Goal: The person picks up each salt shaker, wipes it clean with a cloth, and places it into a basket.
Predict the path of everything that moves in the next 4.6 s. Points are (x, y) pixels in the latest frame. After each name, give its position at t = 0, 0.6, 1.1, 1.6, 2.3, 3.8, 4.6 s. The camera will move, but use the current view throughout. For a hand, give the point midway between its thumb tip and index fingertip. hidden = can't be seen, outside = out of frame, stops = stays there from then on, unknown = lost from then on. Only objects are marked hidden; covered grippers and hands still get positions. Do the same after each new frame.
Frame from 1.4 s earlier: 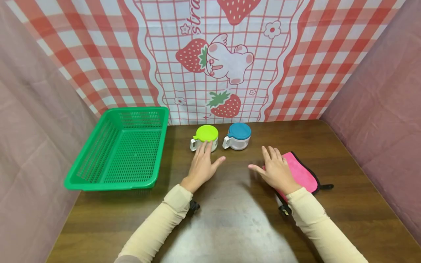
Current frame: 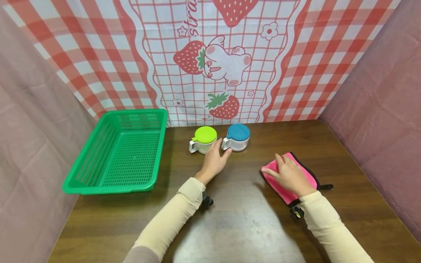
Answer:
right hand: (273, 161) (278, 168) (281, 170) (282, 174) stops

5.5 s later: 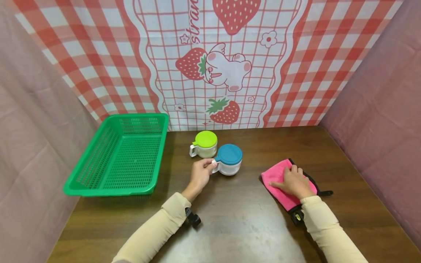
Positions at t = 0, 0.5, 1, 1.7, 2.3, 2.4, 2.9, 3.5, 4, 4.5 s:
pink cloth with black trim: (289, 184) (289, 184) (289, 184) (289, 184) (288, 184) (289, 184) (288, 187) (286, 185) (280, 184) (275, 182)
right hand: (281, 179) (280, 179) (280, 177) (281, 176) (279, 179) (278, 179) (283, 176) (284, 170) (280, 170) (276, 169)

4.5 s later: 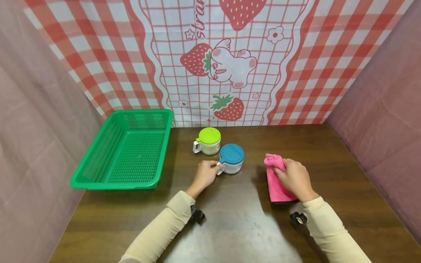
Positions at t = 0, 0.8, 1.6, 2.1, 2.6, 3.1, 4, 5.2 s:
pink cloth with black trim: (279, 180) (270, 181) (257, 186) (248, 186) (245, 186) (240, 189) (251, 192) (252, 187)
right hand: (280, 168) (270, 168) (256, 171) (250, 171) (246, 172) (240, 177) (248, 179) (248, 175)

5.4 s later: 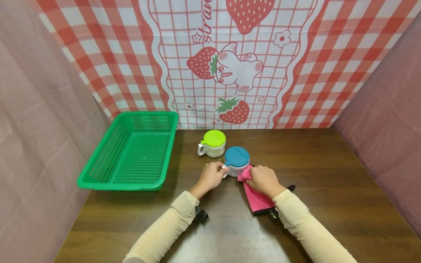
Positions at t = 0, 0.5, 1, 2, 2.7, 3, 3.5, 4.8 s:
pink cloth with black trim: (257, 191) (264, 191) (263, 185) (259, 190) (265, 186) (263, 188) (251, 187) (261, 178)
right hand: (254, 179) (259, 177) (258, 172) (251, 178) (263, 171) (263, 174) (253, 172) (257, 164)

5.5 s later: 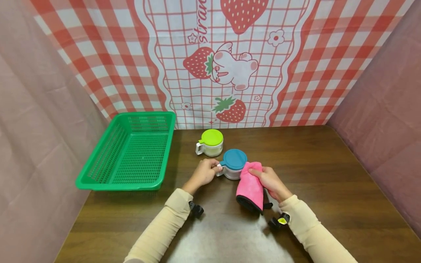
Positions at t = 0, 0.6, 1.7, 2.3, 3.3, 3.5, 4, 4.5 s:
pink cloth with black trim: (251, 187) (242, 192) (258, 181) stops

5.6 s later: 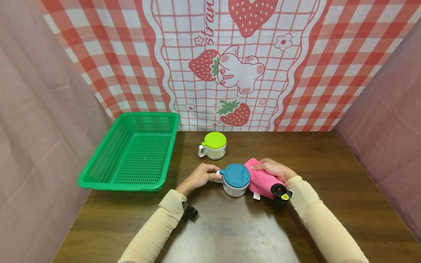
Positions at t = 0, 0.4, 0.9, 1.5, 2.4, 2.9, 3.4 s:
pink cloth with black trim: (264, 180) (262, 178) (265, 189) (263, 198) (264, 193) (263, 190) (263, 193)
right hand: (254, 170) (252, 169) (257, 175) (258, 183) (257, 178) stops

